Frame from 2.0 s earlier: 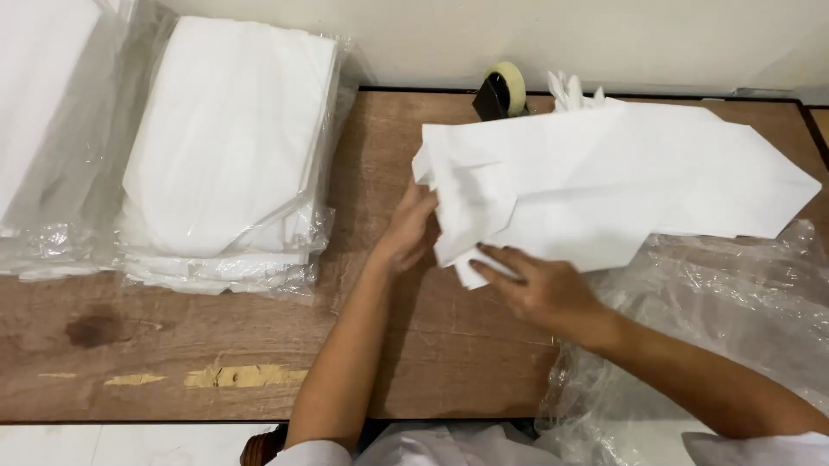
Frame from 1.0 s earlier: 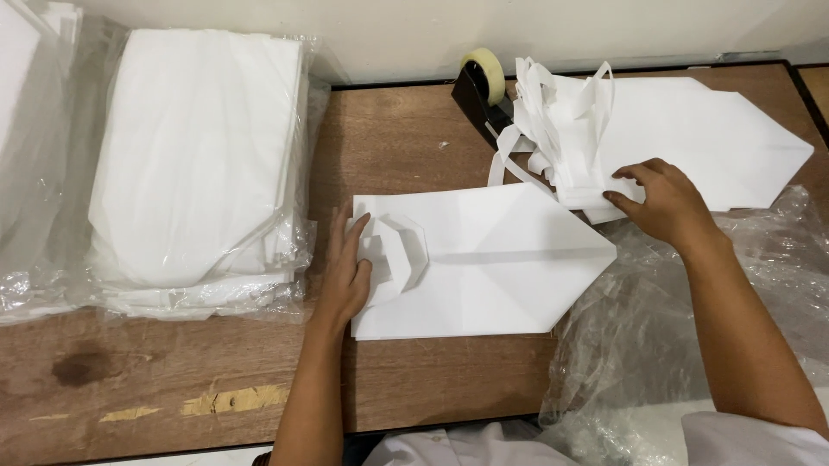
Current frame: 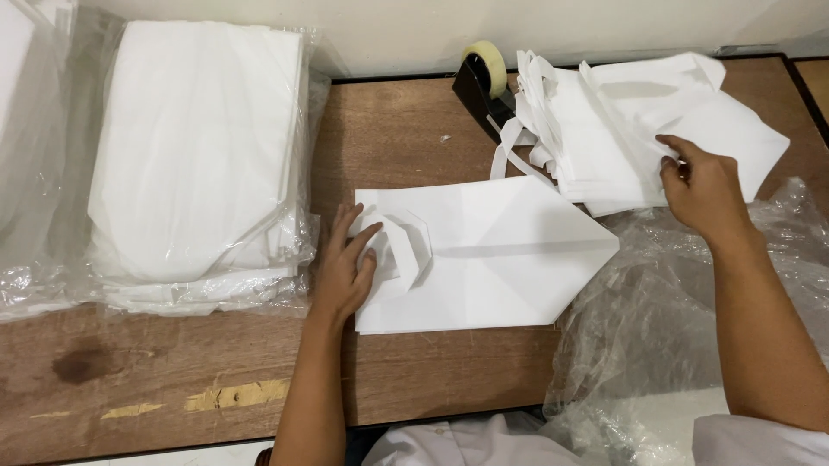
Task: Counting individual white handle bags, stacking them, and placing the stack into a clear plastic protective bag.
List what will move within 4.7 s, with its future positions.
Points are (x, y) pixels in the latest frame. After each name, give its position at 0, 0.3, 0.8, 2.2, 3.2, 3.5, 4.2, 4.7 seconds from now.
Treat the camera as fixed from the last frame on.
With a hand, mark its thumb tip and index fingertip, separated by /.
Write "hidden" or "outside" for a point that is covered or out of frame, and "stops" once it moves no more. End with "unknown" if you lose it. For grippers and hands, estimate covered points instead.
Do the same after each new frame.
white handle bag: (680, 129) (667, 119) (593, 167) (473, 249) (480, 252) stops
white handle bag: hidden (600, 161) (600, 161) (600, 161) (600, 161) (600, 161) (600, 161) (623, 150)
left hand: (368, 250)/(381, 228) (380, 254)/(388, 233) (383, 250)/(388, 236) (345, 237)/(346, 210) (369, 249)/(372, 229) stops
right hand: (668, 163)/(659, 139) (696, 148)/(690, 122) (604, 214)/(613, 182) (375, 327)/(359, 304) (450, 285)/(443, 280) (533, 207)/(527, 204) (574, 187)/(585, 160) (600, 167)/(595, 158)

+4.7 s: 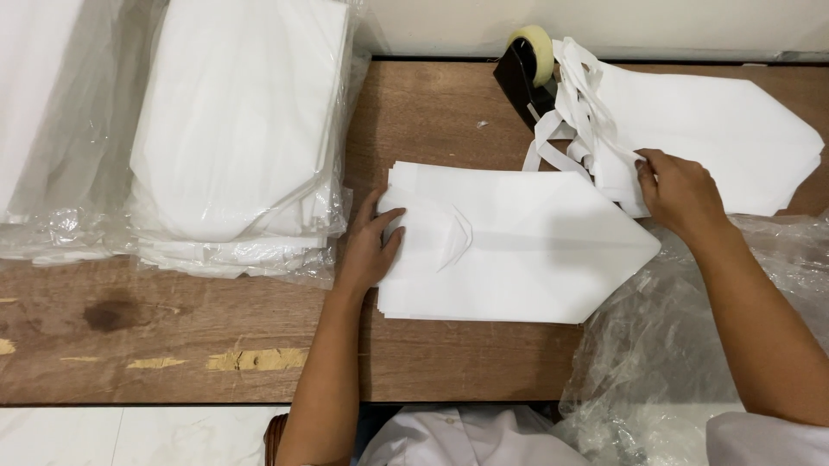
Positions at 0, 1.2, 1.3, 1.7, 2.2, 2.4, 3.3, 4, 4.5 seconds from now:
white handle bag: (706, 140) (704, 157) (705, 143) (702, 119) (594, 207) (563, 237) (492, 235) (505, 248) (515, 239)
left hand: (399, 229)/(404, 212) (403, 232)/(405, 215) (402, 233)/(405, 214) (397, 231)/(401, 217) (385, 228)/(395, 215) (389, 228)/(396, 211) (385, 214)/(374, 187) (374, 212)/(388, 206) (391, 225)/(400, 200)
right hand: (644, 166)/(639, 158) (660, 167)/(652, 156) (677, 159)/(667, 148) (732, 147)/(726, 121) (549, 254)/(549, 214) (497, 282)/(487, 248) (416, 299)/(380, 278) (599, 247)/(615, 208) (601, 226)/(617, 216)

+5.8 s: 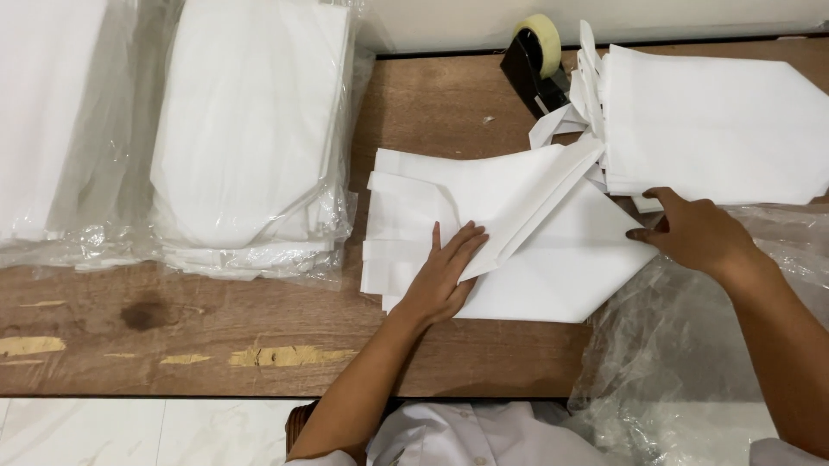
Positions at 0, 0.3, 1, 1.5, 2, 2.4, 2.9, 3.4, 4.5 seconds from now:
white handle bag: (486, 214) (488, 215) (483, 225) (488, 216) (486, 225) (510, 234) (505, 238) stops
white handle bag: (712, 127) (712, 127) (712, 127) (712, 127) (712, 127) (712, 127) (712, 127) (715, 129) (637, 160)
left hand: (474, 272)/(486, 236) (481, 280)/(487, 241) (495, 304)/(498, 246) (464, 286)/(485, 237) (500, 306)/(492, 242) (506, 321)/(503, 248) (509, 324)/(504, 254) stops
right hand: (632, 233)/(647, 199) (631, 213)/(623, 193) (627, 153)/(628, 128) (619, 229)/(636, 227) (614, 156)/(615, 136) (655, 181)/(635, 167) (656, 192)/(651, 168) (711, 161)/(705, 154) (617, 202)/(614, 194)

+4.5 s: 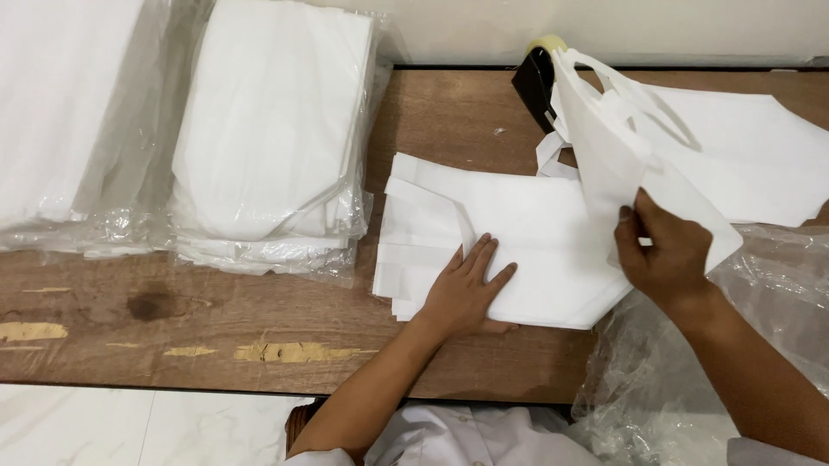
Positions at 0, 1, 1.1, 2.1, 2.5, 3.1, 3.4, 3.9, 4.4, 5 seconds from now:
white handle bag: (648, 175) (535, 238) (534, 238) (524, 248) stops
white handle bag: (738, 155) (738, 155) (738, 155) (738, 155) (738, 155) (738, 155) (738, 155) (722, 165) (728, 155) (719, 142)
left hand: (513, 329)/(512, 264) (515, 321)/(515, 292) (518, 320)/(521, 291) (408, 262)/(415, 236) stops
right hand: (629, 213)/(625, 206) (474, 275)/(449, 265) (474, 273)/(449, 268) (458, 307)/(438, 299) (466, 314)/(449, 305) (669, 214)/(667, 190) (660, 214)/(659, 178) (680, 201)/(668, 186) (733, 172)/(735, 155) unknown

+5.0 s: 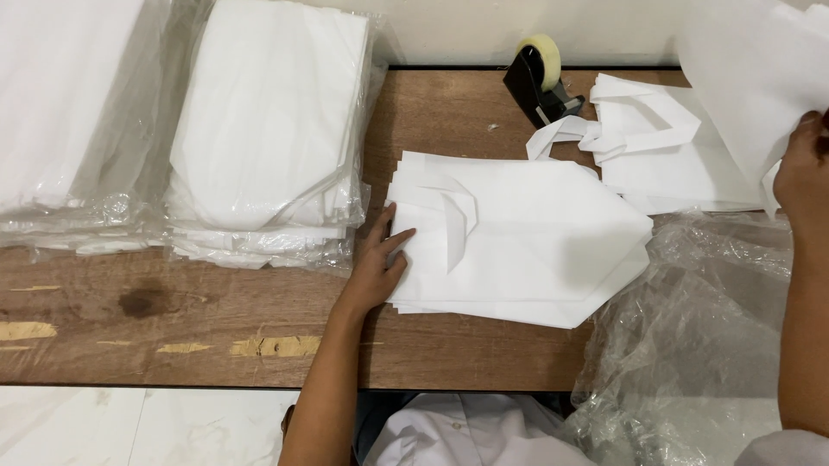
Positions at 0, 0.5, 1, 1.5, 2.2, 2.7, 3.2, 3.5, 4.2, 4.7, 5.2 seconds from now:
white handle bag: (704, 123) (693, 102) (602, 185) (523, 225) (519, 224) (521, 231) stops
white handle bag: (680, 149) (680, 149) (680, 149) (680, 149) (680, 149) (680, 149) (680, 149) (680, 149) (714, 139) (744, 88) (670, 115)
left hand: (402, 253)/(413, 231) (402, 253)/(413, 231) (400, 255)/(413, 232) (401, 256)/(412, 232) (379, 229)/(392, 211) (407, 248)/(407, 222) stops

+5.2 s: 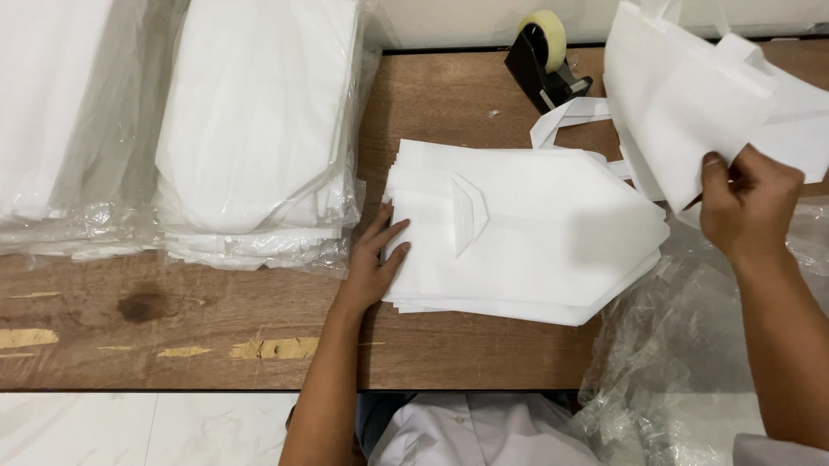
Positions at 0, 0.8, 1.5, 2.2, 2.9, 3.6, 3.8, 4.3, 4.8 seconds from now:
white handle bag: (686, 110) (592, 223) (537, 224) (529, 227) (530, 232) (530, 232) (530, 232) (530, 232) hidden
white handle bag: (790, 136) (790, 136) (790, 136) (790, 136) (790, 136) (754, 115) (774, 105) (704, 98) (508, 228)
left hand: (407, 246)/(407, 221) (408, 246)/(410, 223) (396, 237)/(403, 220) (399, 242)/(407, 220) (405, 241)/(413, 223) (422, 261)/(416, 232) (427, 269)/(418, 235) (427, 267)/(417, 239) (424, 267)/(411, 238)
right hand: (716, 159)/(726, 192) (538, 259)/(523, 220) (464, 285)/(439, 255) (470, 300)/(457, 275) (656, 209)/(638, 168) (707, 157)/(693, 137) (756, 122)/(761, 101) (752, 125)/(758, 98) (443, 289)/(428, 248)

